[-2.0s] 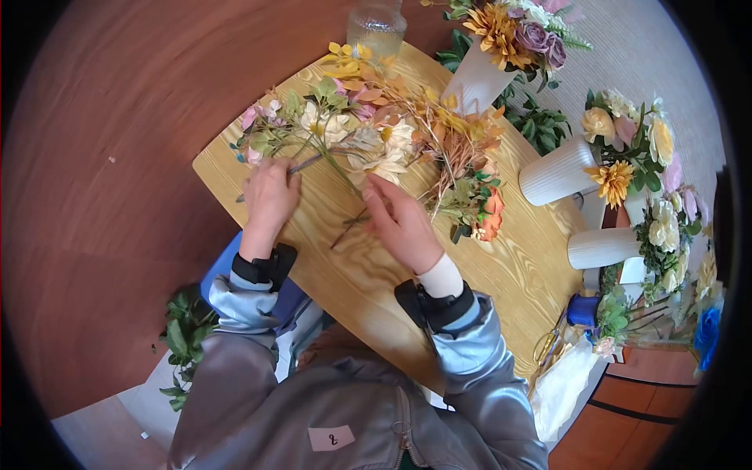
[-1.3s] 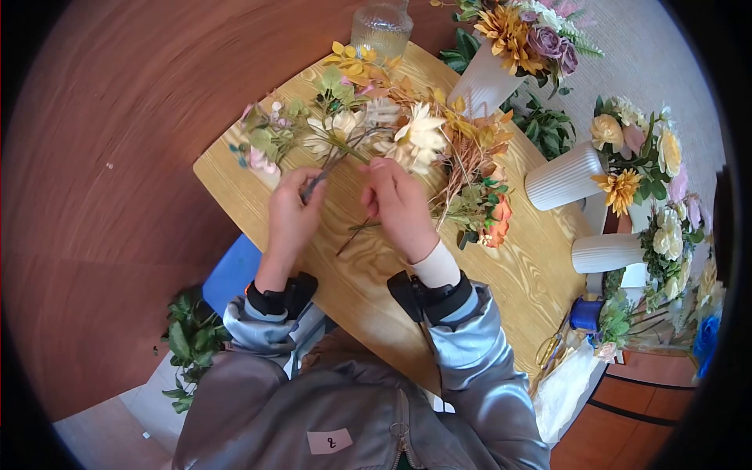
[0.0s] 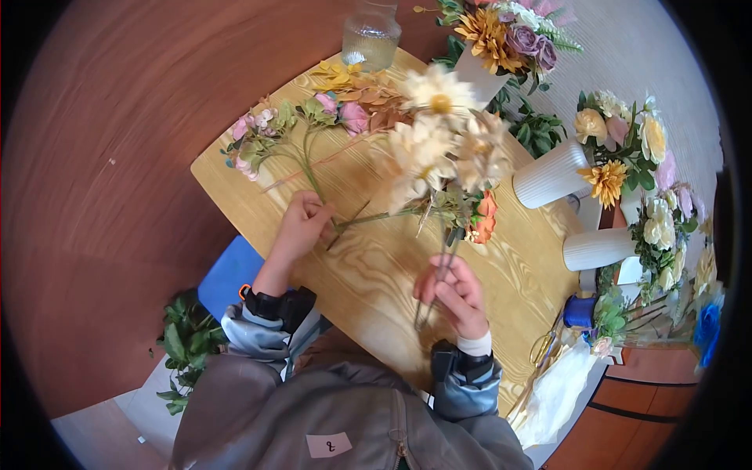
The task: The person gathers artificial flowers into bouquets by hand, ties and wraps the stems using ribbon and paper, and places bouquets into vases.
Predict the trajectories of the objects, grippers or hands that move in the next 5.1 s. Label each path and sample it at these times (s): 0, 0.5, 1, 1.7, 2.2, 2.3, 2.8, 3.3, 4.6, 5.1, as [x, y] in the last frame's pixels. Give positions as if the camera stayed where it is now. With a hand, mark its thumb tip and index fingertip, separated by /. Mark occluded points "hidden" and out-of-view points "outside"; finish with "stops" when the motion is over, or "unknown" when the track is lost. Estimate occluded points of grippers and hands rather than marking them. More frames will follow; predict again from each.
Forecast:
cream dahlia bunch: [444, 147] [467, 172] [490, 182] [431, 192] [444, 197] [461, 198] [474, 200] [474, 201] [475, 209] [488, 194]
pink flower bunch: [288, 135] [304, 139] stops
left hand: [330, 206]/[322, 206] [454, 294]/[455, 278] [463, 289]/[475, 290] [440, 267]/[431, 263] [470, 262]/[470, 249] [483, 261]/[487, 250] [475, 262]/[477, 249] [472, 262]/[473, 252] [483, 271]/[484, 254] [448, 258]/[449, 243]
right hand: [438, 287]/[431, 257] [446, 310]/[446, 283] [458, 316]/[455, 297] [453, 313]/[450, 303] [469, 307]/[453, 304] [473, 306]/[456, 306] [467, 313]/[460, 296] [464, 312]/[459, 296] [464, 309]/[462, 293] [466, 295]/[460, 284]

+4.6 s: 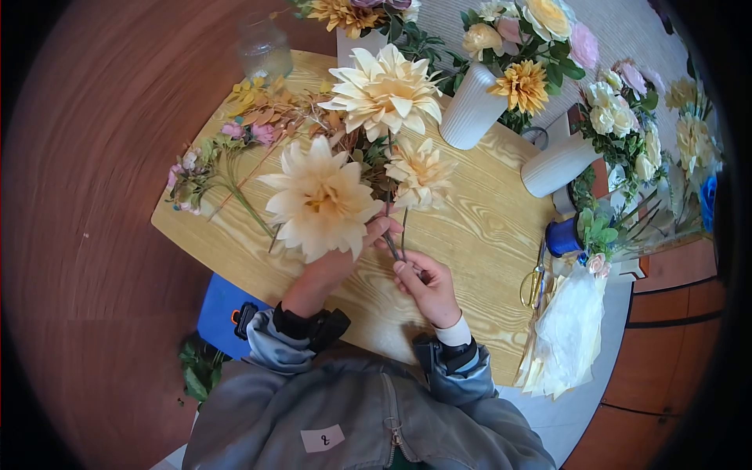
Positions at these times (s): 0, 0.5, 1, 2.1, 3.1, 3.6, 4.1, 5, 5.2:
cream dahlia bunch: [367, 167] [375, 148] [358, 149] [211, 142] [202, 152] [198, 155] [222, 154] [260, 140] [269, 136]
orange rose bunch: [376, 170] [376, 170] [376, 170] [376, 170] [376, 170] [376, 170] [376, 170] [445, 201] [467, 204]
tan feathery grass sprig: hidden hidden hidden [363, 147] [391, 144] [369, 144] [369, 144] [371, 150] [378, 154]
left hand: [386, 223]/[388, 207] [348, 222]/[350, 209] [345, 224]/[352, 223] [236, 193]/[249, 198] [228, 195]/[240, 199] [226, 197]/[237, 201] [249, 203]/[261, 210] [283, 205]/[294, 212] [291, 204]/[300, 210]
right hand: [397, 269]/[392, 253] [394, 255]/[387, 245] [372, 242]/[368, 232] [351, 230]/[349, 230] [397, 234]/[387, 234] [357, 255]/[352, 241] [349, 233]/[351, 222] [394, 232]/[398, 235] [414, 245]/[426, 249]

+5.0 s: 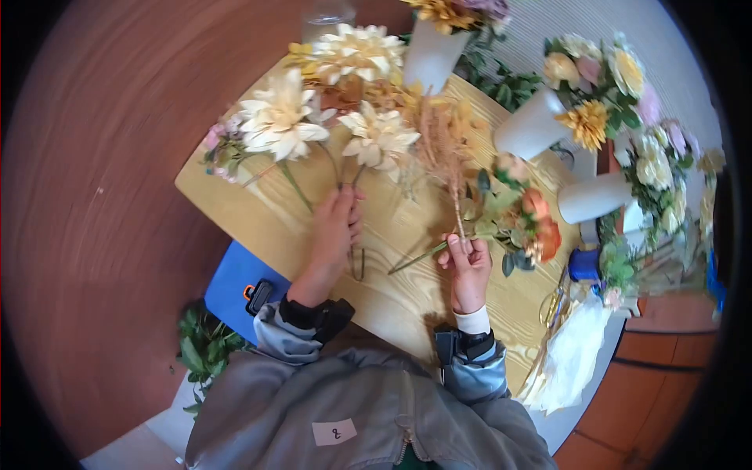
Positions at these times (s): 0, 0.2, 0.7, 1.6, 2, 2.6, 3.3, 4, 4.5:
cream dahlia bunch: [335, 115] [349, 113] [393, 118] [446, 124] [434, 112] [441, 111] [481, 135] [506, 164] [487, 154]
orange rose bunch: [511, 217] [523, 222] [573, 252] [492, 241] [467, 226] [451, 232] [437, 240] [448, 243] [402, 206]
tan feathery grass sprig: [444, 150] [452, 157] [471, 191] hidden hidden hidden hidden hidden hidden
left hand: [349, 190]/[358, 199] [359, 190]/[367, 199] [395, 199]/[404, 209] [432, 250]/[432, 228] [420, 253]/[423, 238] [399, 255]/[410, 248] [411, 279]/[417, 263] [414, 281]/[420, 273] [405, 276]/[403, 260]
right hand: [453, 236]/[455, 239] [468, 252]/[478, 257] [517, 271]/[517, 279] [454, 269]/[464, 243] [444, 279]/[439, 261] [437, 275]/[435, 261] [461, 308]/[478, 278] [473, 301]/[479, 266] [455, 261]/[454, 235]

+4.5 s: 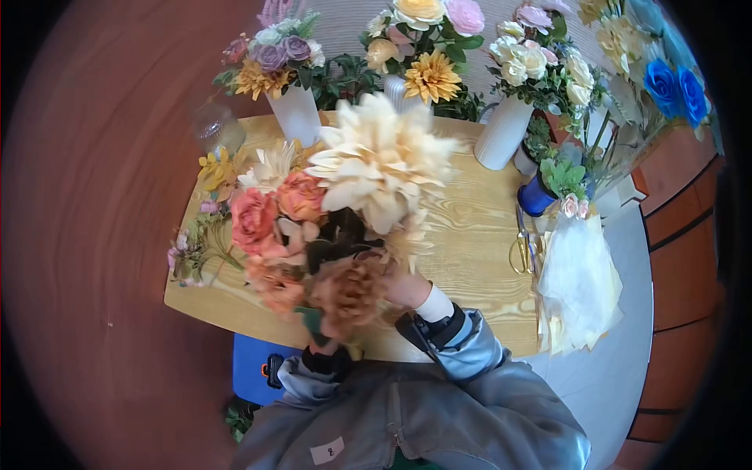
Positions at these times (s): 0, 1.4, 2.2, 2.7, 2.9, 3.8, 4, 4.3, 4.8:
cream dahlia bunch: [370, 164] [375, 116] [385, 138] [374, 136] [335, 118] [356, 131] [371, 131] [353, 121] [271, 129]
orange rose bunch: [315, 247] [357, 213] [363, 235] [358, 222] [355, 192] [335, 239] [346, 240] [345, 224] [279, 220]
left hand: [354, 299]/[350, 287] [367, 281]/[365, 263] [358, 279]/[354, 268] [331, 265]/[347, 279] [333, 260]/[353, 268] [348, 255]/[361, 255] [342, 253]/[355, 249] [308, 286]/[320, 278] [288, 279]/[297, 271]
right hand: [364, 269]/[354, 249] [386, 268]/[379, 252] [378, 283]/[383, 254] [371, 270]/[362, 265] [344, 262]/[336, 263] [354, 286]/[345, 264] [360, 283]/[352, 265] [349, 279]/[341, 265] [295, 281]/[290, 273]

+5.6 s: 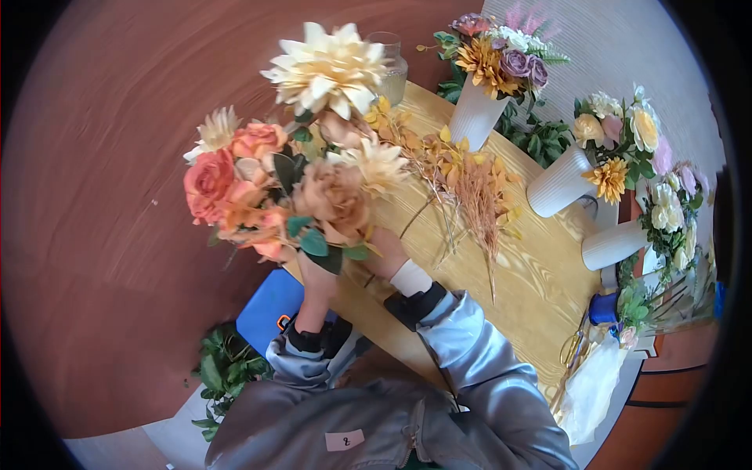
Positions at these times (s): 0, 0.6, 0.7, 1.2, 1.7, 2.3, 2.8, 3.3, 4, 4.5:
cream dahlia bunch: [323, 100] [262, 106] [270, 102] [325, 100] [383, 103] [375, 100] [456, 135] [539, 202] [539, 194] [495, 138]
orange rose bunch: [282, 188] [211, 196] [216, 196] [256, 177] [303, 157] [291, 173] [352, 225] [422, 237] [428, 248] [390, 217]
pink flower bunch: [350, 152] [387, 132] [403, 129] [485, 149] [518, 163] [521, 164] [525, 164] [457, 140] [480, 159] [508, 189]
left hand: [322, 242]/[327, 236] [267, 233]/[301, 241] [272, 234]/[306, 241] unknown
right hand: [355, 237]/[357, 228] [428, 239]/[415, 234] [437, 240]/[422, 238] [491, 260]/[472, 257] [512, 273]/[496, 266] [517, 267]/[509, 249] [507, 265]/[506, 250] [448, 299]/[454, 282] [475, 318]/[472, 298] [475, 297]/[470, 283]

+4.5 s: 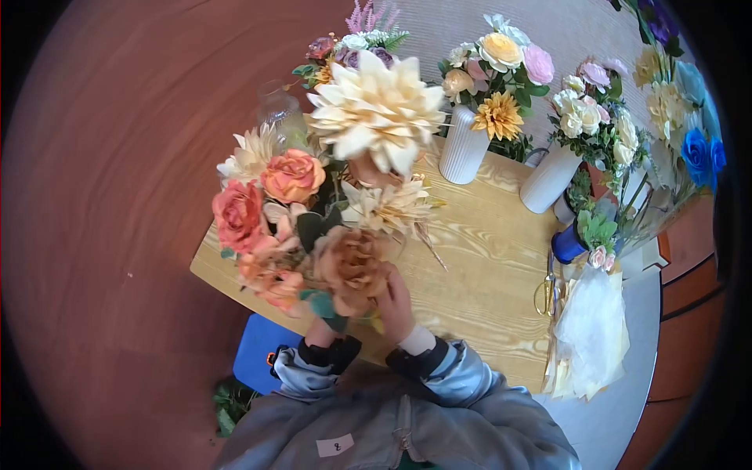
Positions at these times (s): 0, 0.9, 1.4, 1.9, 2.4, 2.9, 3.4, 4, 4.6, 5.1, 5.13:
cream dahlia bunch: [367, 135] [317, 172] [341, 199] [366, 152] [332, 144] [380, 168] [428, 146] [366, 130] [220, 167] [196, 170] [196, 170]
orange rose bunch: [300, 235] [244, 247] [254, 271] [321, 248] [309, 232] [349, 236] [417, 227] [348, 222] [206, 199] [180, 197] [180, 198]
pink flower bunch: [398, 172] [466, 199] [458, 225] [458, 239] [438, 217] [468, 241] [505, 225] [450, 202] [283, 158] [254, 154] [254, 155]
left hand: [334, 273]/[344, 275] [348, 264]/[354, 283] [365, 293]/[370, 280] [361, 297]/[353, 281] [371, 291]/[374, 283] [377, 294]/[375, 277] [396, 291]/[403, 281] [360, 294]/[360, 280] [260, 245]/[271, 260] [239, 242]/[252, 255] [238, 242]/[251, 255]
right hand: [376, 277]/[369, 266] [416, 233]/[408, 226] [384, 276]/[384, 247] [376, 281]/[372, 253] [387, 266]/[382, 252] [385, 290]/[376, 270] [404, 296]/[391, 278] [390, 270]/[382, 258] [391, 238]/[390, 227] [322, 233]/[313, 224] [321, 231]/[313, 221]

